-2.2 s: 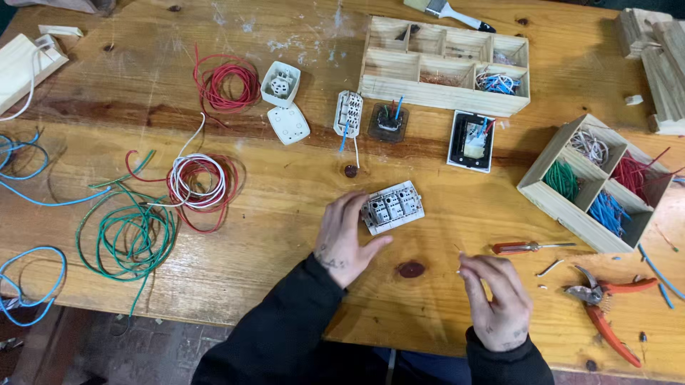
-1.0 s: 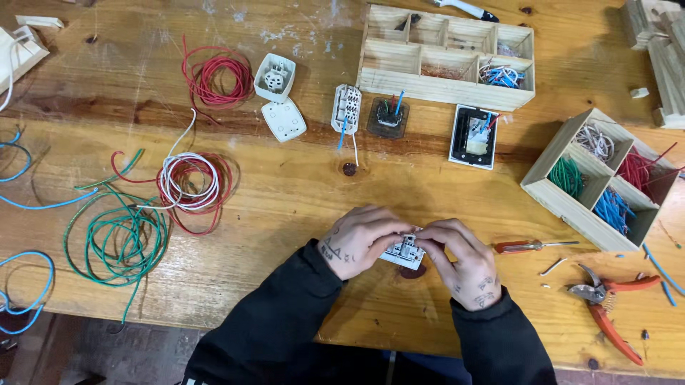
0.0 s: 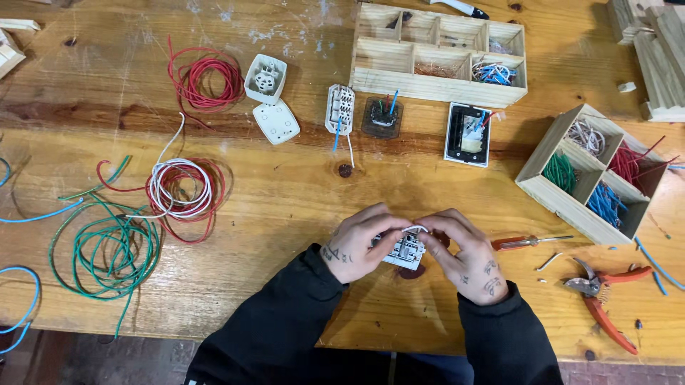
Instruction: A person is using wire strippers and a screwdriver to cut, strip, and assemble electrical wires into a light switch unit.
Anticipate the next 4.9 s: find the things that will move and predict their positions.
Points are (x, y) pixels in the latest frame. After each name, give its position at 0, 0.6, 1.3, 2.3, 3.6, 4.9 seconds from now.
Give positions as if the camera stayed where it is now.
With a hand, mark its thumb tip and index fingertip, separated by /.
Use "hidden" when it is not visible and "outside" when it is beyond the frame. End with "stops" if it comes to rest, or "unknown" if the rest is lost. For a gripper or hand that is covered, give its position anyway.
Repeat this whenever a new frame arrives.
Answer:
left hand: (400, 231)/(409, 224) (400, 230)/(411, 224) (412, 231)/(411, 221) (407, 223)/(407, 217) (400, 265)/(399, 228) (402, 235)/(397, 235)
right hand: (418, 234)/(418, 223) (415, 251)/(413, 245) (417, 243)/(419, 238) (418, 237)/(416, 223) (412, 236)/(409, 230) (424, 238)/(420, 234)

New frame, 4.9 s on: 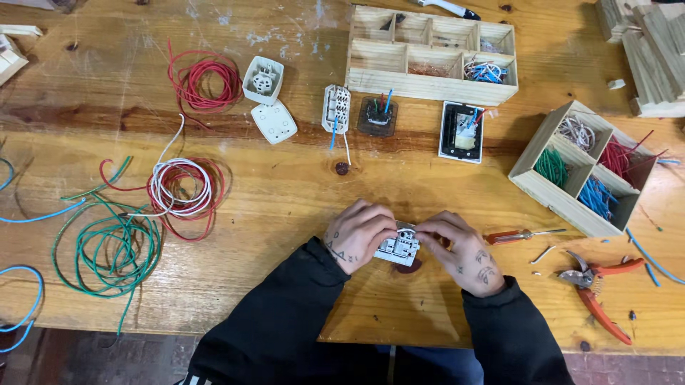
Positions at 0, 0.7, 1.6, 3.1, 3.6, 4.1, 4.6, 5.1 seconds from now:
orange-handled screwdriver: (521, 234) (521, 234) (521, 234) (521, 234) (523, 232) (455, 295) (459, 273) hidden
left hand: (398, 229)/(393, 230) (399, 228)/(392, 230) (397, 232)/(391, 233) (393, 230)/(406, 221) (396, 237)/(405, 228) (399, 239)/(407, 230) (402, 277)/(389, 222) (393, 260)/(390, 229)
right hand: (420, 232)/(416, 228) (413, 239)/(412, 240) (418, 252)/(412, 237) (463, 241)/(465, 218) (486, 244)/(509, 225) (469, 315)/(460, 308) (464, 289)/(474, 277) (400, 238)/(394, 237)

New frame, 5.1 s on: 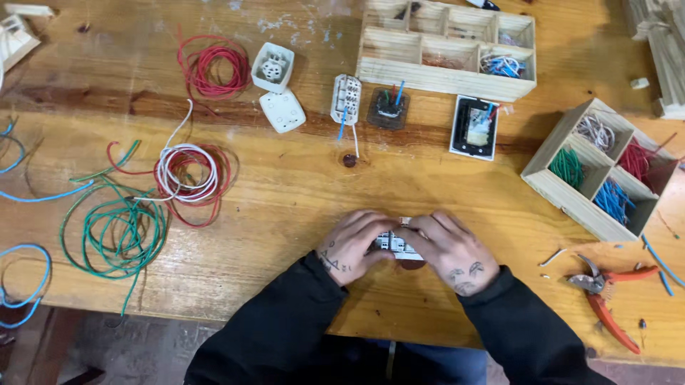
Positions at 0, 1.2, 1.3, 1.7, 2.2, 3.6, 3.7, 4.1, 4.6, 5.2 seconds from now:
left hand: (399, 256)/(396, 225) (396, 255)/(398, 225) (396, 256)/(398, 225) (397, 259)/(398, 226) (399, 256)/(397, 217) (397, 233)/(412, 213) stops
right hand: (406, 234)/(400, 234) (415, 233)/(405, 231) (416, 233)/(405, 231) (410, 231)/(401, 234) (412, 229)/(408, 230) (445, 287)/(453, 268) (446, 285)/(451, 267) (447, 284)/(452, 263) (451, 273)/(458, 260) (457, 272)/(453, 267)

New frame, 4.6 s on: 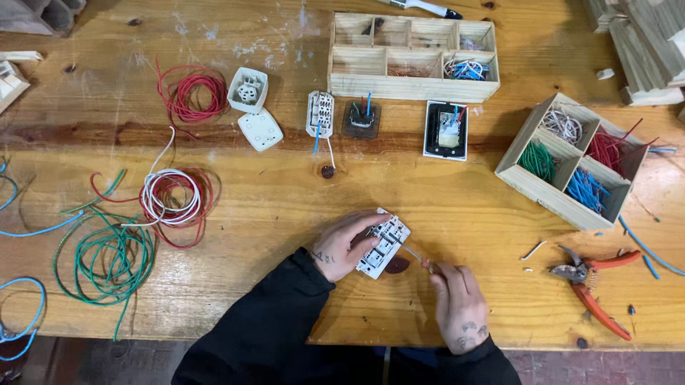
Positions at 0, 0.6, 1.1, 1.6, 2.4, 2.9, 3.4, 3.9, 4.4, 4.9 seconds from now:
orange-handled screwdriver: (423, 261) (425, 266) (427, 261) (419, 275) (420, 271) (424, 272) (422, 274) (431, 267) stops
right hand: (435, 275)/(441, 262) (440, 274)/(437, 270) (444, 278)/(442, 265) (432, 294)/(433, 271) (439, 284)/(436, 270) (440, 286)/(436, 270) (448, 280)/(441, 268) (451, 282)/(453, 268) (463, 291)/(464, 281) (472, 280)/(454, 297)

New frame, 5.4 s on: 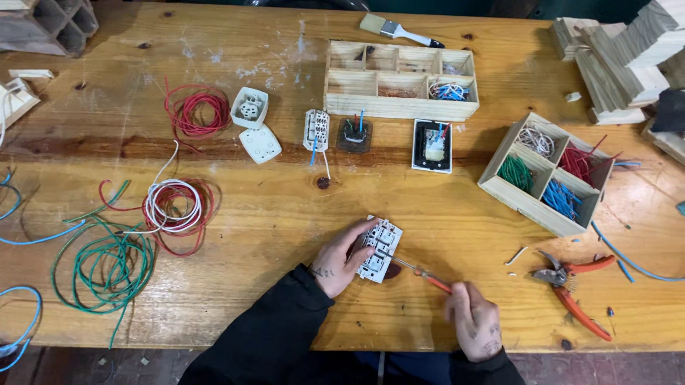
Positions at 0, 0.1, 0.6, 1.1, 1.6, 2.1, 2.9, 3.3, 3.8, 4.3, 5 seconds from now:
short white wire piece: (516, 256) (516, 256) (516, 256) (498, 266) (479, 278) (468, 303) (429, 306) (424, 303) (432, 295) (440, 297) (446, 300)
orange-handled screwdriver: (422, 274) (418, 277) (461, 278) (444, 231) stops
orange-handled cutters: (564, 280) (564, 280) (564, 280) (564, 280) (564, 280) (564, 280) (564, 280) (564, 280) (567, 280) (456, 334) (452, 325)
left hand: (372, 249)/(376, 220) (371, 249)/(376, 220) (372, 249)/(376, 222) (358, 250)/(359, 230) (465, 302)/(475, 285) (464, 300)/(454, 300) (419, 313)/(422, 307) (415, 310)/(414, 307) (422, 303)/(421, 301) (429, 305)/(430, 302) (437, 307)/(438, 294)
right hand: (455, 286)/(448, 283) (456, 285)/(442, 301) (465, 295)/(473, 280) (507, 264)/(496, 251) (496, 282)/(489, 276) (483, 314)/(474, 304) (481, 320)/(483, 323) (551, 334)/(556, 309) (569, 310)/(571, 274) (442, 344)/(451, 319) (436, 335)/(453, 310)

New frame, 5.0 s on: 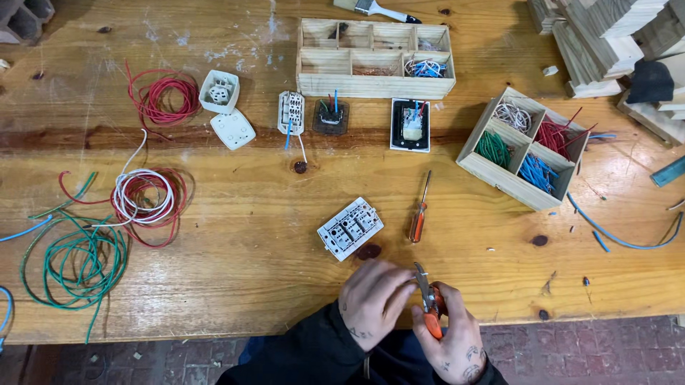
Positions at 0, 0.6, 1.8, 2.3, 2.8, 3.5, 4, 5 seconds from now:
short white wire piece: (420, 275) (417, 271) (416, 277) (416, 282) (418, 277) (414, 283) (413, 280) (414, 287)
left hand: (411, 282)/(412, 269) (415, 280)/(409, 274) (408, 281)/(407, 285) (410, 291)/(411, 291) (414, 286)/(413, 281) (405, 290)/(412, 286) (408, 283)/(414, 282) (412, 290)/(414, 302)
right hand: (415, 311)/(432, 286) (413, 311)/(430, 286) (417, 317)/(433, 291) (416, 319)/(434, 294) (418, 316)/(437, 292) (421, 316)/(437, 293) (419, 317)/(438, 292) (433, 321)/(439, 297)

